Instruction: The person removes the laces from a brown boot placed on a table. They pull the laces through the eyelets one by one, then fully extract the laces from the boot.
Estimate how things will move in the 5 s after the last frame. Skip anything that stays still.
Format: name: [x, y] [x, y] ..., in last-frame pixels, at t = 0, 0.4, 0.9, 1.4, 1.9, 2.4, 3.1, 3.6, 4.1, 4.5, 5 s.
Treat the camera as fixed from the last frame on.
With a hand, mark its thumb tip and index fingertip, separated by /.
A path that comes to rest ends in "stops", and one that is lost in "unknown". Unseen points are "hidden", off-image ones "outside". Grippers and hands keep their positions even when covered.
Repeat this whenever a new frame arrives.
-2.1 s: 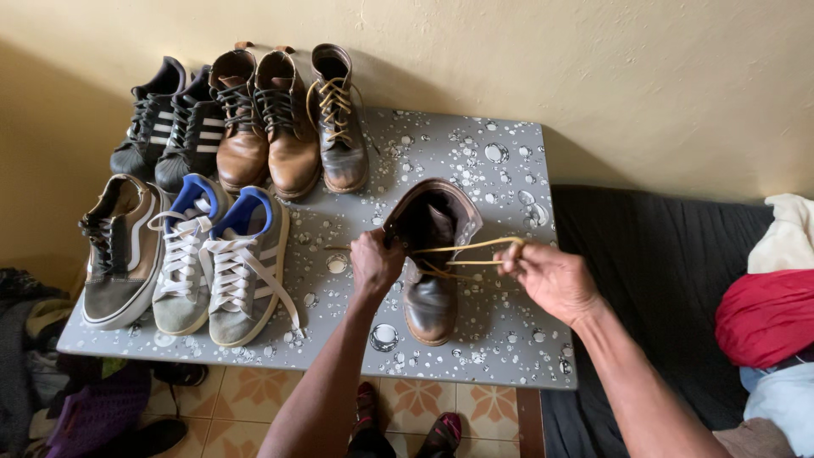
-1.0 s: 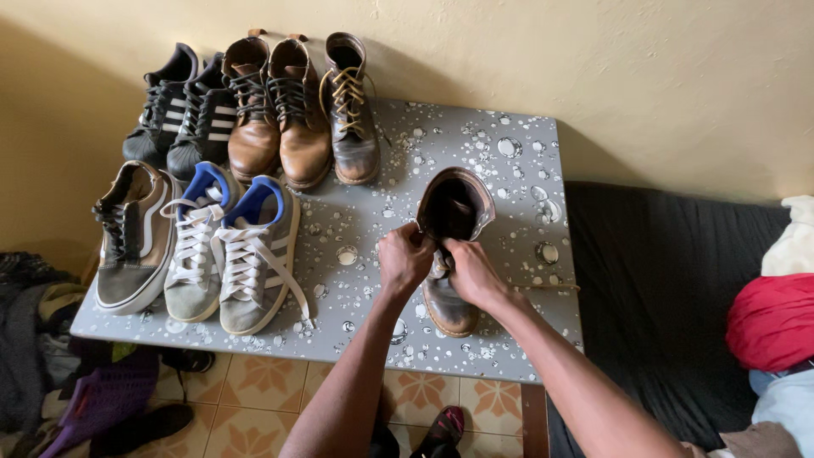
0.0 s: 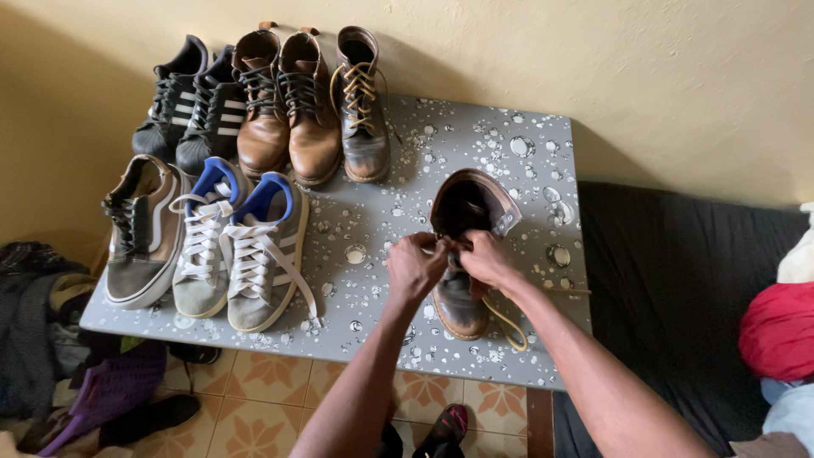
dark brown leather boot: [467, 244] [467, 243] [467, 244] [458, 254] [466, 248] [461, 253] [459, 256] [472, 270] [476, 272] [475, 276] [482, 258]
tan boot lace: [499, 318] [481, 287] [537, 290] [468, 276] [494, 266] [553, 232] [517, 269] [493, 265] [499, 256] [484, 245] [472, 273]
left hand: [442, 239]/[436, 241] [440, 243]/[436, 250] [439, 243]/[435, 248] [424, 248]/[422, 239] [455, 262]/[448, 251] [445, 266]/[438, 259] [448, 282]/[436, 283] [441, 278]/[440, 270] [443, 279]/[446, 272] [447, 277]/[441, 278] [436, 278]/[433, 269]
right hand: [467, 257]/[459, 249] [463, 253]/[454, 250] [460, 255]/[452, 249] [461, 241]/[462, 244] [511, 232]/[509, 243] [714, 128]/[711, 135] [483, 308]/[477, 279] [532, 207]/[540, 228] [539, 183]/[566, 166] [517, 171]/[534, 166] [508, 274]/[503, 252]

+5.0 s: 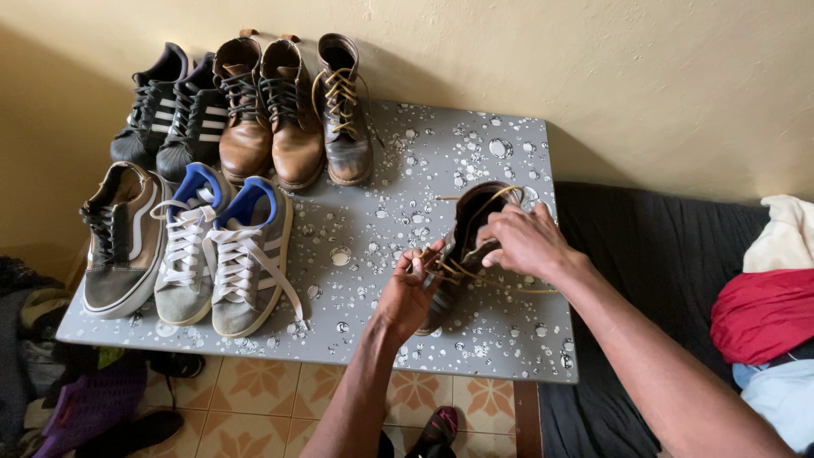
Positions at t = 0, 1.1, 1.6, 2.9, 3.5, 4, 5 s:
dark brown leather boot: [464, 252] [476, 238] [485, 243] [477, 244] [472, 254] [474, 255] [491, 259]
tan boot lace: [455, 267] [457, 252] [459, 254] [464, 261] [450, 348] [450, 349] [439, 330]
left hand: [420, 273]/[417, 264] [365, 255]/[384, 244] [367, 300]/[372, 307] [425, 282]/[438, 279] [443, 269]/[443, 269] [450, 272]/[446, 269] [424, 271]/[422, 275]
right hand: [489, 266]/[484, 245] [523, 217]/[509, 223] [542, 231]/[518, 234] [485, 262]/[491, 246] [467, 269]/[471, 244] [461, 279]/[463, 268] [475, 269]/[474, 273]

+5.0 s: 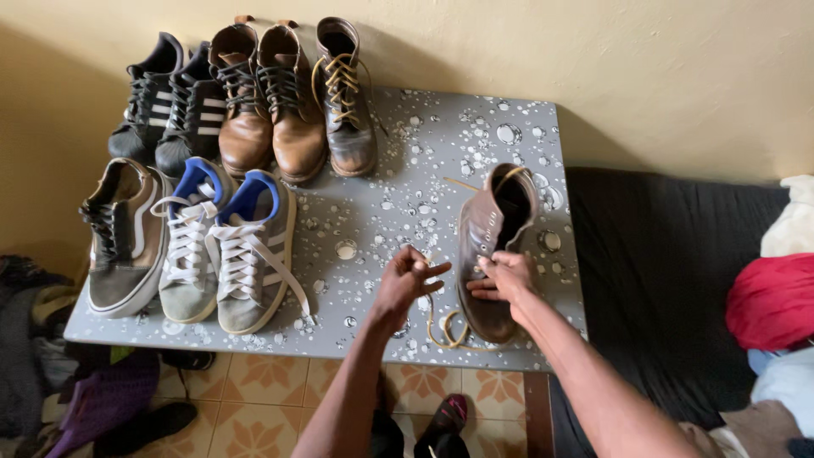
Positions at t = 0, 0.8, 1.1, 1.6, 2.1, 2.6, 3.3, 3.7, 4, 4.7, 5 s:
dark brown leather boot: [495, 248] [487, 244] [486, 238] [491, 247] [483, 241] [484, 239] [473, 235] stops
tan boot lace: [443, 324] [404, 301] [403, 299] [412, 308] [404, 301] [477, 275] [475, 297] [468, 294] [491, 307] [477, 306] [503, 309]
left hand: [425, 263]/[423, 267] [475, 305]/[480, 272] [496, 292]/[490, 253] [477, 278]/[488, 279] [474, 272]/[472, 269] [501, 344]/[513, 287] [481, 318]/[491, 281] [493, 326]/[493, 279] [497, 326]/[495, 275] [490, 318]/[494, 275] [494, 320]/[496, 273]
right hand: [479, 259]/[477, 263] [502, 271]/[506, 260] [504, 285]/[507, 267] [514, 278]/[505, 273] [495, 279]/[495, 278] [494, 253]/[499, 271] [493, 293]/[498, 309] [500, 265]/[499, 265] [521, 333]/[526, 337] [500, 264]/[496, 267] [533, 348]/[531, 348]

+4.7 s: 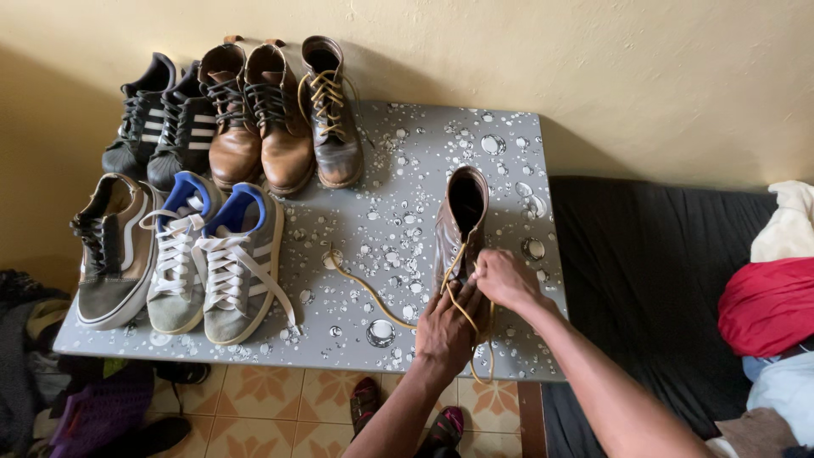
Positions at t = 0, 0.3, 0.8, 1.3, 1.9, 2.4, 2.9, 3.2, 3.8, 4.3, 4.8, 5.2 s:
dark brown leather boot: [460, 247] [459, 246] [459, 245] [460, 246] [464, 247] [464, 247] [464, 247] [466, 243] [461, 240] [453, 234] [454, 226] [454, 226]
tan boot lace: [466, 314] [487, 316] [485, 316] [478, 316] [482, 328] [421, 249] [425, 277] [406, 276] [420, 259] [530, 267] [652, 226] [530, 283]
left hand: [477, 326]/[479, 284] [480, 327]/[481, 281] [482, 329]/[479, 280] [481, 325]/[475, 282] [467, 307]/[471, 300] [321, 150]/[320, 158] [407, 252]/[422, 241] [469, 335]/[474, 292] [465, 325]/[470, 284] [458, 317]/[463, 278] [447, 304]/[461, 270] [458, 311]/[461, 271]
right hand: [487, 273]/[484, 276] [517, 355]/[515, 355] [483, 272]/[484, 275] [485, 273]/[477, 274] [483, 288]/[493, 283] [489, 280]/[491, 282] [491, 267]/[481, 277] [492, 266]/[485, 279] [510, 271]/[507, 284] [570, 273]/[567, 285] outside [506, 235]/[506, 232]

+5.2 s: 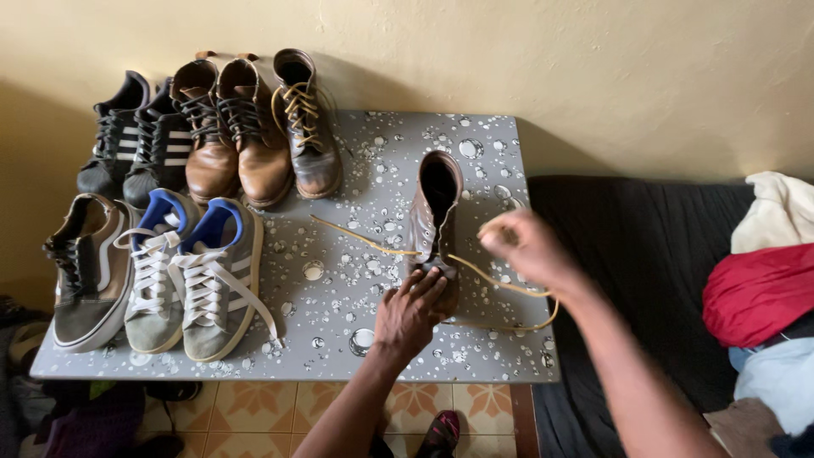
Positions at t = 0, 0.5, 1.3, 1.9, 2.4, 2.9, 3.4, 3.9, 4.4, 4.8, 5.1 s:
tan boot lace: [509, 286] [452, 260] [600, 263] [512, 326] [536, 287] [540, 285] [476, 257] [469, 262] [480, 266] [493, 321] [493, 322]
left hand: [440, 317]/[442, 277] [438, 318]/[441, 281] [439, 317]/[439, 281] [428, 265]/[412, 252] [424, 263]/[420, 262] [413, 248]/[413, 255] [433, 277]/[422, 263] [451, 307]/[442, 266] [451, 295]/[439, 261] [451, 271]/[446, 251] [447, 263]/[443, 253]
right hand: [483, 239]/[483, 236] [461, 265]/[458, 266] [615, 243]/[612, 242] [481, 253]/[494, 265] [450, 276]/[435, 248] [438, 260]/[428, 251] [461, 262]/[465, 253] [467, 262]/[461, 262] [487, 269]/[470, 266] [453, 261]/[457, 257] [471, 261]/[461, 257]

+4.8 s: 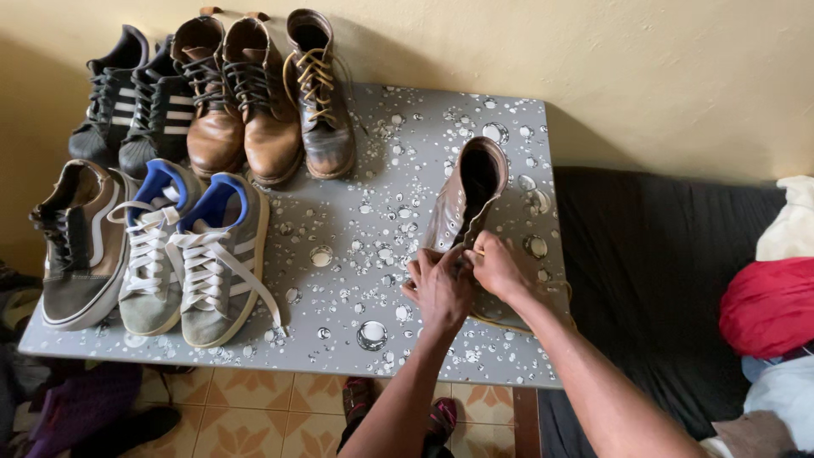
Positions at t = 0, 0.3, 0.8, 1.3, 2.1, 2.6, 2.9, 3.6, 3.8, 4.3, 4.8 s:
dark brown leather boot: [466, 216] [461, 216] [461, 220] [474, 256] stops
tan boot lace: [509, 324] [508, 325] [537, 281] [542, 299] [550, 265] [569, 283] [537, 295] [562, 369] [525, 420] [506, 409] [520, 426]
left hand: [467, 269]/[462, 247] [462, 260]/[458, 249] [458, 307]/[457, 270] [530, 295]/[521, 265] [522, 309]/[509, 329] [337, 282]/[337, 309] [277, 255]/[294, 276] [262, 209]/[279, 195] [264, 203]/[284, 201] [396, 251]/[398, 215] [497, 310]/[490, 285]
right hand: [468, 258]/[472, 254] [486, 258]/[476, 253] [526, 241]/[521, 244] [552, 204]/[540, 219] [706, 113]/[663, 139] [739, 177]/[727, 193] [699, 226]/[686, 238] [640, 225]/[621, 230] [641, 211]/[622, 217] [558, 267]/[556, 258] [500, 299]/[481, 296]

